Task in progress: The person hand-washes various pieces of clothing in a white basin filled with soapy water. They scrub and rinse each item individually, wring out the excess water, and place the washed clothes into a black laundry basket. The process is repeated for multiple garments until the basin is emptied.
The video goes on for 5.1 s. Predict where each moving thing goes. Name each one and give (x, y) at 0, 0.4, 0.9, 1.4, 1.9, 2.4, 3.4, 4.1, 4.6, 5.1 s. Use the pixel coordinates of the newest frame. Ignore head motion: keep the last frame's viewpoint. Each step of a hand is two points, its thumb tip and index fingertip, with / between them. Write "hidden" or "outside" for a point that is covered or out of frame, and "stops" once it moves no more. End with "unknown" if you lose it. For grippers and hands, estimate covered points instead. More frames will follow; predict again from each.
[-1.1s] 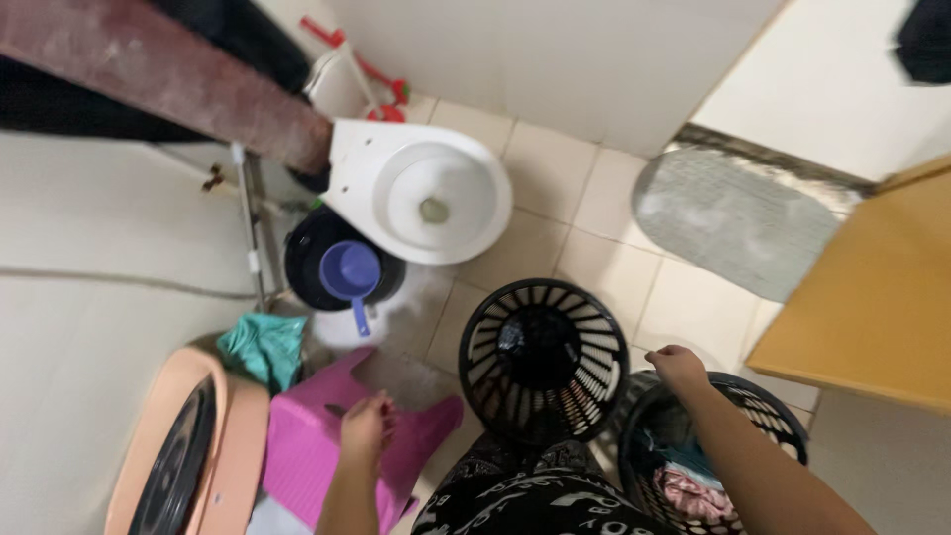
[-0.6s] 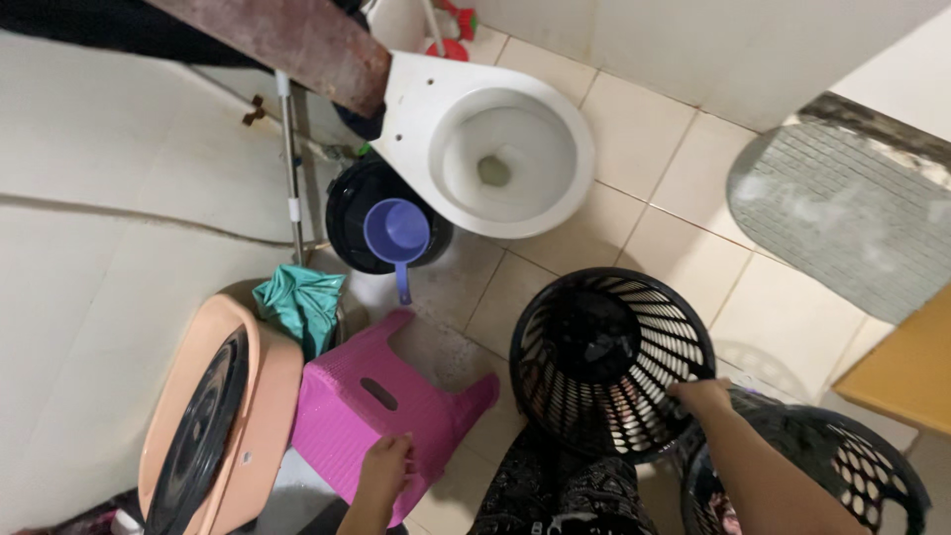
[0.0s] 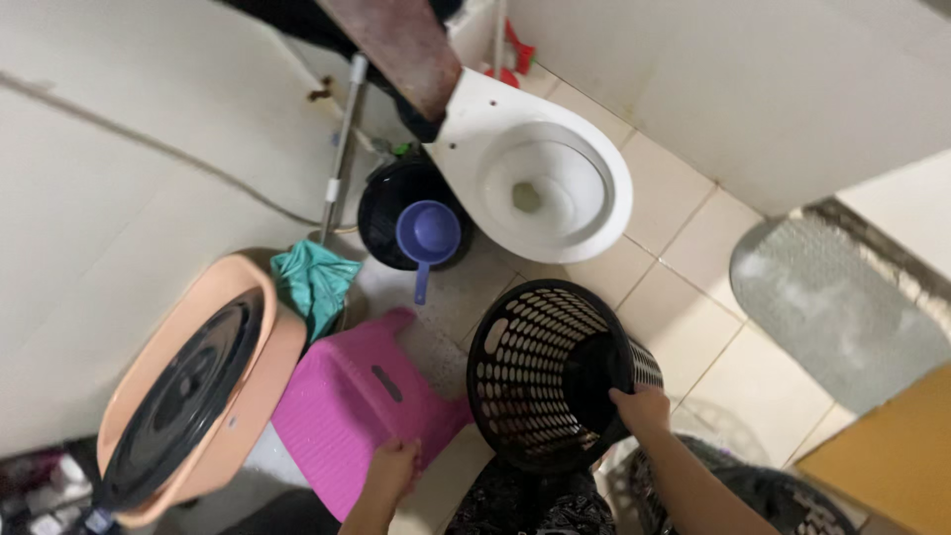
empty black laundry basket: (559, 374) (516, 393) outside outside outside outside outside stops
left hand: (420, 441)/(420, 454) (368, 463)/(375, 474) outside outside outside outside outside outside (760, 532)/(738, 534) (712, 426)/(693, 440)
right hand: (609, 390)/(623, 397) (622, 397)/(626, 405) (152, 487)/(163, 483) outside outside outside outside outside outside outside

